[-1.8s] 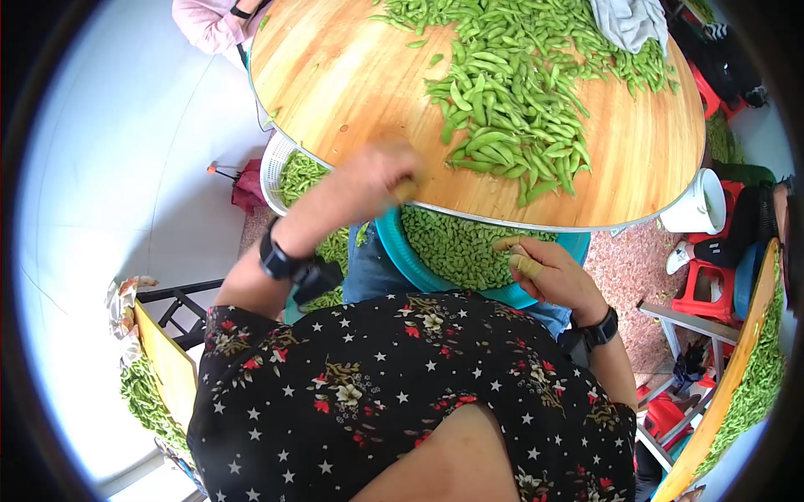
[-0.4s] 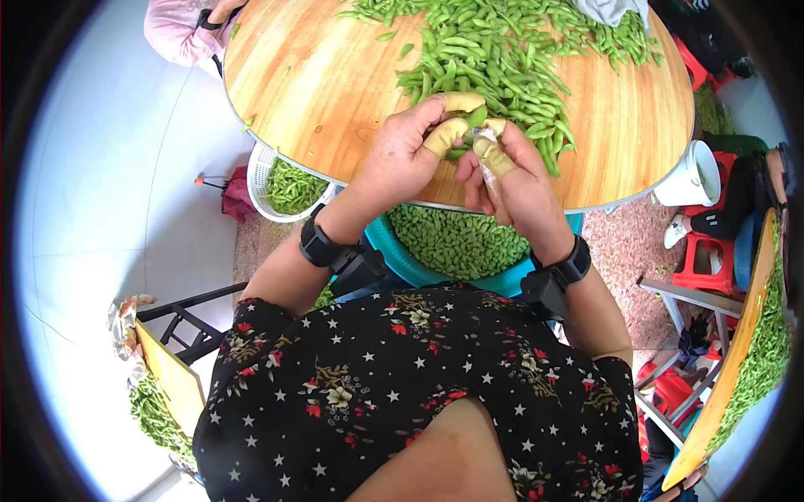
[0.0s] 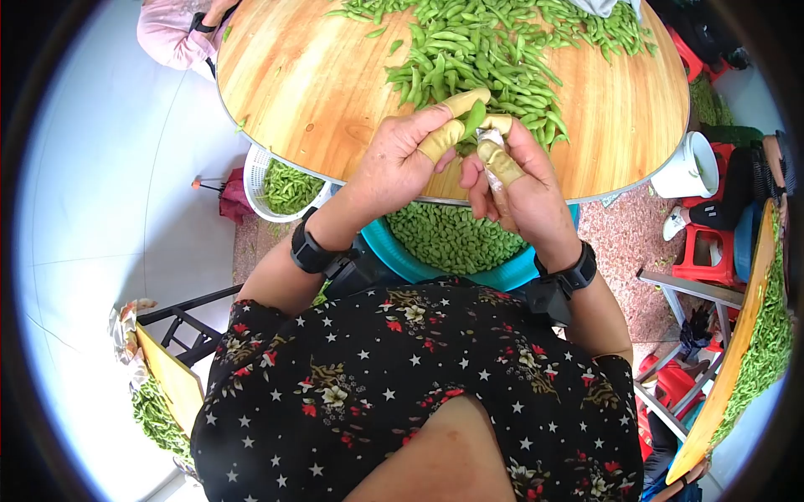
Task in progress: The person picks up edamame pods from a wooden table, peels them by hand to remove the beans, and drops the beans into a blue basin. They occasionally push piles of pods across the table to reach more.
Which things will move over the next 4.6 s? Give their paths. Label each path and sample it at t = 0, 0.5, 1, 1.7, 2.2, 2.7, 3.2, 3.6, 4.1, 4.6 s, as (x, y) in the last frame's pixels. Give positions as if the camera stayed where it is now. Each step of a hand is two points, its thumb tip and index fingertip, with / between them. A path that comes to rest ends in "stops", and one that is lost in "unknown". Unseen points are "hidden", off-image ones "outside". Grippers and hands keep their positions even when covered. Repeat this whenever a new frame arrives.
small wooden-handled knife: (495, 173) (511, 218) (508, 218) (520, 226) (506, 232) (520, 213) (524, 215) (521, 211) (533, 200) (537, 194)
green edamame pod: (474, 119) (486, 157) (490, 150) (492, 169) (486, 164) (494, 177) (501, 202) (492, 200) (493, 193) (497, 188)
left hand: (455, 130)/(475, 105) (465, 158)/(489, 138) (468, 161)/(487, 124) (488, 182)/(499, 145) (476, 193)/(474, 174) (486, 204)/(491, 190) (487, 203)/(482, 212) (478, 213)/(476, 201) (468, 200)/(485, 185) (483, 206)/(485, 189)
right hand: (486, 142)/(470, 132) (500, 171)/(475, 168) (497, 182)/(477, 166) (508, 179)/(484, 185) (490, 185)/(477, 200) (496, 184)/(495, 184) (496, 208)/(498, 204) (491, 208)/(497, 196) (504, 203)/(502, 183) (502, 200)/(506, 181)

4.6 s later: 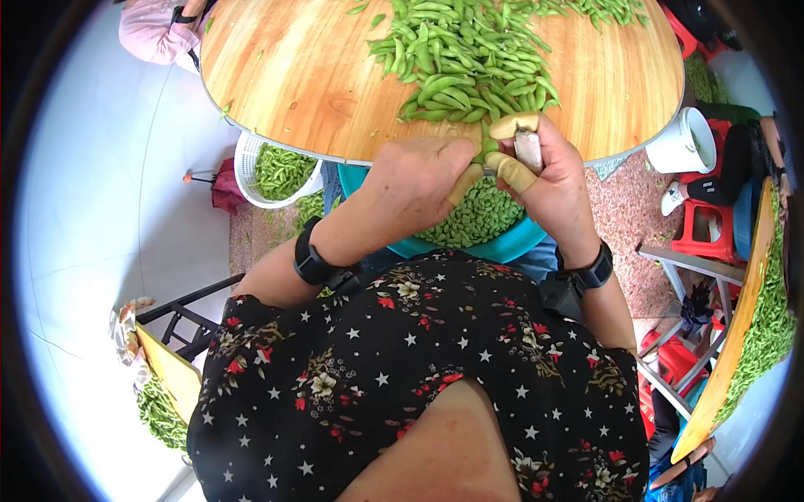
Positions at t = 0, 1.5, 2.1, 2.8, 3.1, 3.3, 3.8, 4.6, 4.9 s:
small wooden-handled knife: (529, 156) hidden hidden (490, 153) (496, 167) (499, 186) (494, 204) (505, 197) (510, 175)
green edamame pod: (486, 151) (361, 206) hidden hidden hidden hidden hidden hidden hidden
green edamame pod: hidden hidden hidden (462, 97) (466, 116) (458, 139) (467, 144) (470, 154) (479, 169)
left hand: (472, 170)/(473, 153) (353, 218)/(336, 214) (437, 80)/(441, 62) (436, 107)/(458, 79) (441, 125)/(464, 98) (434, 139)/(465, 128) (459, 163)/(458, 143) (454, 151)/(469, 140) (457, 174)/(466, 160)
right hand: (492, 163)/(495, 143) (461, 205)/(467, 216) (484, 186)/(462, 183) (481, 118)/(467, 115) (481, 133)/(459, 115) (485, 144)/(458, 139) (477, 155)/(460, 161) (491, 164)/(472, 163) (476, 180)/(490, 163)

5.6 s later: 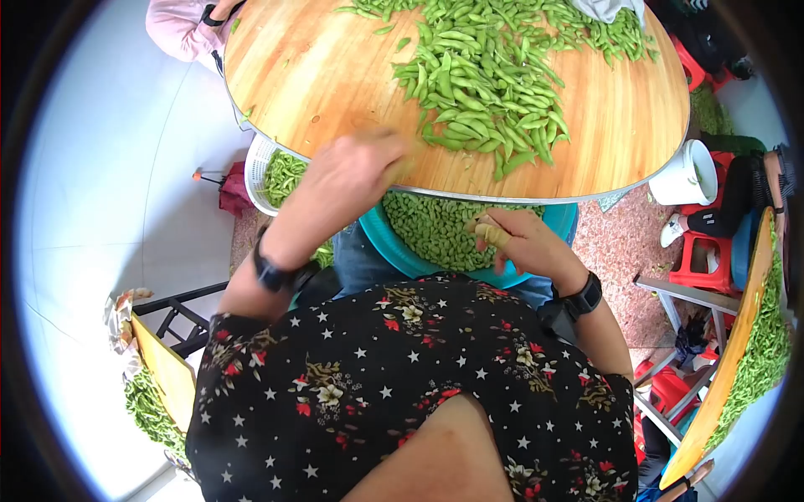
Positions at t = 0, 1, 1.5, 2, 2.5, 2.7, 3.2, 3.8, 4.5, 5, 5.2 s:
small wooden-handled knife: hidden (512, 194) (520, 210) (513, 191) (512, 186) (493, 215) (499, 207) (507, 195) (515, 196) (517, 209) (515, 213)
green edamame pod: hidden (496, 139) (495, 166) (486, 168) hidden hidden hidden hidden hidden hidden hidden
green edamame pod: hidden hidden hidden hidden hidden hidden hidden (499, 140) (496, 140) (491, 161) (495, 160)
left hand: (401, 168)/(407, 149) (478, 147)/(497, 122) (488, 179)/(505, 157) (471, 168)/(482, 158) (488, 203)/(490, 195) (378, 202)/(386, 193) (430, 94)/(438, 86) (476, 148)/(491, 122) (468, 151)/(495, 123) (473, 171)/(495, 152) (476, 170)/(494, 150)
right hand: (481, 231)/(478, 237) (504, 159)/(488, 145) (512, 168)/(489, 165) (489, 190)/(487, 186) (495, 194)/(489, 171) (490, 218)/(491, 218) (483, 223)/(470, 228) (505, 155)/(483, 142) (513, 165)/(491, 141) (511, 171)/(486, 158) (506, 166)/(486, 168)

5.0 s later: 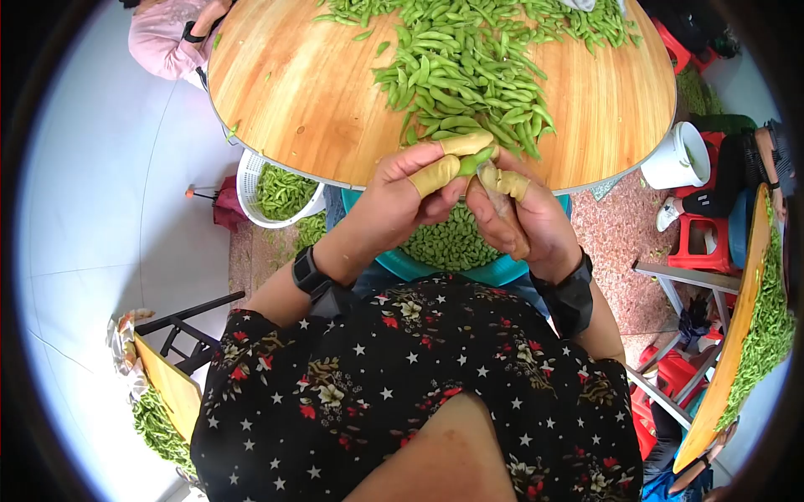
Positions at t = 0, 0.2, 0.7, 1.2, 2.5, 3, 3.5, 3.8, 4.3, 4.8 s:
small wooden-handled knife: (504, 207) (503, 211) (501, 183) (505, 193) (505, 187) (499, 180) (495, 202) (504, 196) (498, 203) (489, 195)
green edamame pod: (474, 161) (478, 159) (471, 172) (478, 184) (467, 176) (462, 184) (462, 184) (463, 185) (463, 186) hidden
left hand: (456, 172)/(478, 150) (459, 171)/(476, 149) (452, 176)/(466, 161) (458, 199)/(470, 176) (460, 193)/(454, 189) (442, 206)/(441, 183) (455, 215)/(462, 189) (460, 197)/(469, 171) (457, 198)/(468, 175) (398, 229)/(396, 211)
right hand: (495, 168)/(468, 158) (490, 164)/(470, 167) (475, 185)/(478, 175) (473, 197)/(480, 167) (475, 187)/(466, 171) (470, 186)/(463, 174) (468, 185)/(458, 175) (473, 191)/(471, 175) (470, 187)/(461, 181) (466, 215)/(459, 210)

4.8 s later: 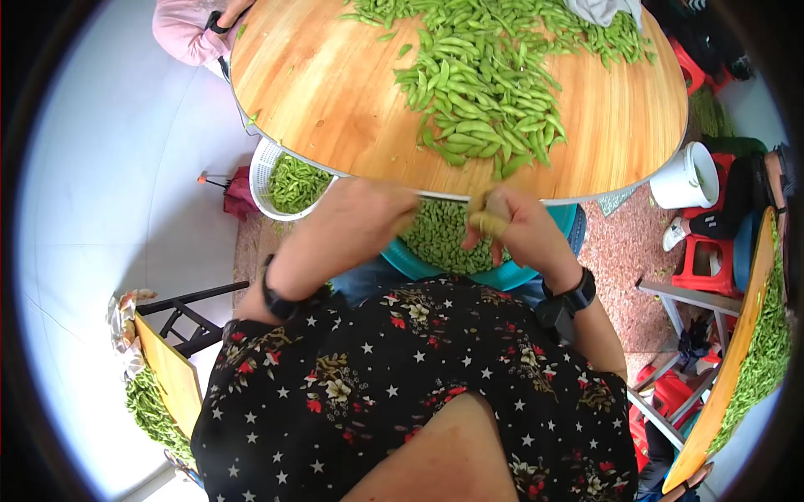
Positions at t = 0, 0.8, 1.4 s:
small wooden-handled knife: (499, 197) (486, 183) (497, 183)
left hand: (409, 224)/(408, 207) (468, 91)/(478, 83) (467, 145)/(475, 122)
right hand: (476, 216)/(469, 211) (478, 181)/(461, 183) (494, 146)/(475, 139)

